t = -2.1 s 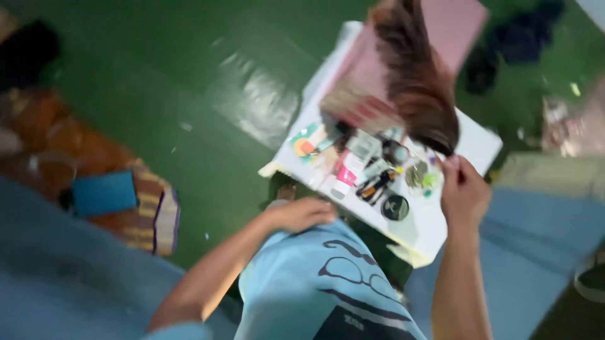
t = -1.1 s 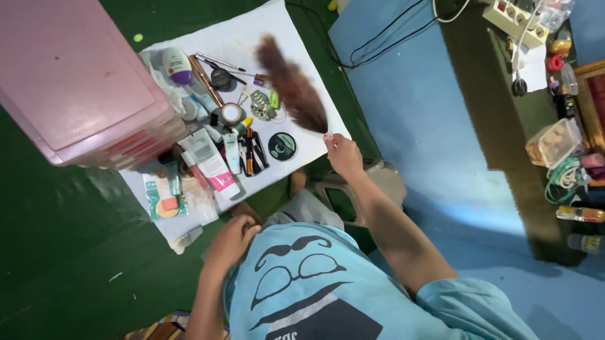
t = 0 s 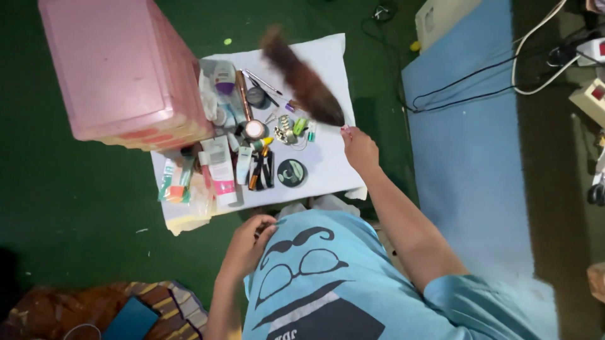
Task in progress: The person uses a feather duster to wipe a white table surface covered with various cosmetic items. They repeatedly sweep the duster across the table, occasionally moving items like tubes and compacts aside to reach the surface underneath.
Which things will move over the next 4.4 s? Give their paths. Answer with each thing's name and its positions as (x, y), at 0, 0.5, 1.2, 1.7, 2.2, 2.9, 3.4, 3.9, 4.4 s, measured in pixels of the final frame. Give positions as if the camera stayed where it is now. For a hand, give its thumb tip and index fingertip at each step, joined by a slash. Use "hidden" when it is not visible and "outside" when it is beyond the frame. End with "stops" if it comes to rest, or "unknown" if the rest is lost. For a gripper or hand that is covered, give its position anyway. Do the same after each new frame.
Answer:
brown feather duster: (305, 83) (349, 108) (354, 113) (368, 106) (345, 93) (326, 109) (235, 219) (206, 259) (134, 251)
round black tin: (291, 173) (291, 173) (283, 155) (281, 159) stops
left hand: (276, 224)/(277, 217) (311, 204)/(310, 197) (298, 167)/(299, 164) (326, 130)/(316, 106) (305, 126)/(295, 110) (310, 184)/(294, 162) (294, 234)/(287, 230) (236, 304)/(228, 291) outside/(185, 330)
right hand: (346, 131)/(349, 134) (369, 161)/(372, 163) (376, 165)/(381, 164) (386, 163)/(388, 163) (379, 137)/(381, 133) (369, 148)/(371, 146) (308, 200)/(302, 190) (248, 253)/(262, 247) (180, 277)/(193, 280)

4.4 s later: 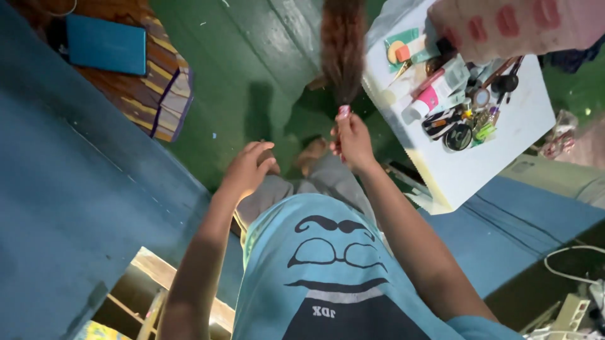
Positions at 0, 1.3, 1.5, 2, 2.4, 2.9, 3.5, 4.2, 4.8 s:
brown feather duster: (343, 52) (396, 18) outside outside outside (413, 201) (453, 180) (485, 166) (508, 127)
left hand: (273, 162)/(273, 145) (341, 69)/(347, 59) (338, 60)/(345, 51) outside outside outside/(334, 1) (373, 135)/(379, 133) (412, 121)/(419, 120) (435, 127)/(437, 120)
right hand: (341, 116)/(334, 127) (375, 44)/(359, 48) (384, 29)/(368, 35) (393, 3)/(373, 22) (362, 36)/(351, 49) (358, 194)/(344, 197) (407, 204)/(397, 209) (443, 192)/(436, 201) (476, 173)/(472, 179)

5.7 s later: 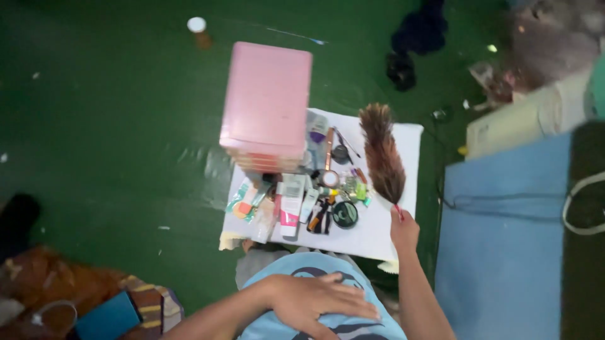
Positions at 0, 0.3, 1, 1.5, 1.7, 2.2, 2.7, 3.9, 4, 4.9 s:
brown feather duster: (383, 156) (378, 152) (296, 133) (278, 115) (291, 72) (288, 76) (316, 98) (247, 57) (239, 74) (227, 106)
left hand: (337, 332)/(378, 313) (322, 265)/(337, 264) (304, 244)/(309, 229) (281, 237)/(289, 225) (276, 241)/(283, 228) (266, 251)/(272, 237) (275, 244)/(283, 236) (274, 239)/(281, 230) (271, 240)/(279, 229) (258, 247)/(266, 234)
right hand: (395, 207)/(396, 219) (390, 203)/(390, 217) (362, 157)/(377, 155) (347, 141)/(362, 138) (346, 124)/(362, 121) (342, 130)/(354, 132) (355, 165)/(363, 166) (311, 79)/(312, 69) (297, 83)/(291, 70) (236, 74)/(254, 79)

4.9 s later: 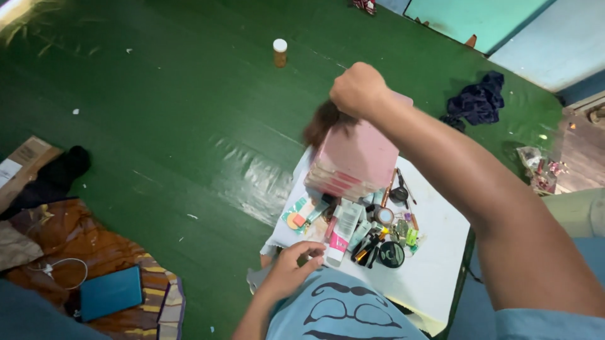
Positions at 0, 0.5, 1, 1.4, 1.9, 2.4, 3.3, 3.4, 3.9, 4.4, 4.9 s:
brown feather duster: (323, 123) (314, 123) (408, 143) (449, 217) (451, 224) (459, 256) (452, 336) (436, 335) (445, 309) (439, 288) (433, 237)
round black tin: (391, 254) (391, 254) (391, 254) (391, 254) (391, 254) (391, 254) (391, 254) (391, 254) (390, 253) (387, 259) (384, 274)
left hand: (321, 258)/(327, 248) (318, 258)/(323, 248) (340, 254)/(344, 248) (369, 269)/(371, 264) (390, 285)/(393, 279) (414, 311)/(418, 305) (382, 288)/(384, 285) (378, 286)/(379, 285) (380, 263)/(388, 245) (387, 275)/(389, 248) (392, 292)/(379, 258)
right hand: (342, 99)/(357, 106) (389, 119)/(389, 120) (415, 223)/(415, 228) (444, 266)/(446, 276) (440, 272)/(442, 282) (441, 302)/(443, 309) outside outside outside outside (451, 292)/(454, 296)

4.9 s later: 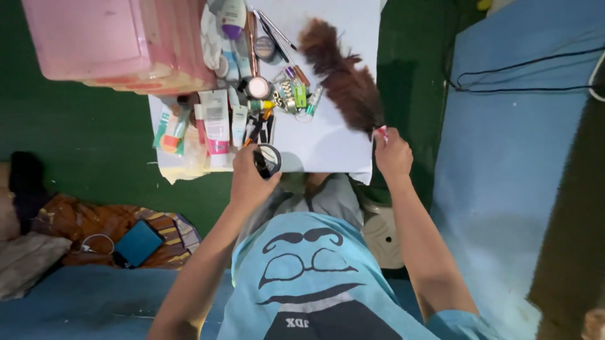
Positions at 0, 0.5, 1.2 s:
brown feather duster: (344, 80) (345, 69) (379, 110)
round black tin: (267, 161) (288, 89) hidden
left hand: (280, 175)/(256, 146) (298, 107)/(283, 66) (341, 45)/(341, 12)
right hand: (378, 135)/(386, 136) (381, 128)/(388, 133) (384, 177)/(394, 174)

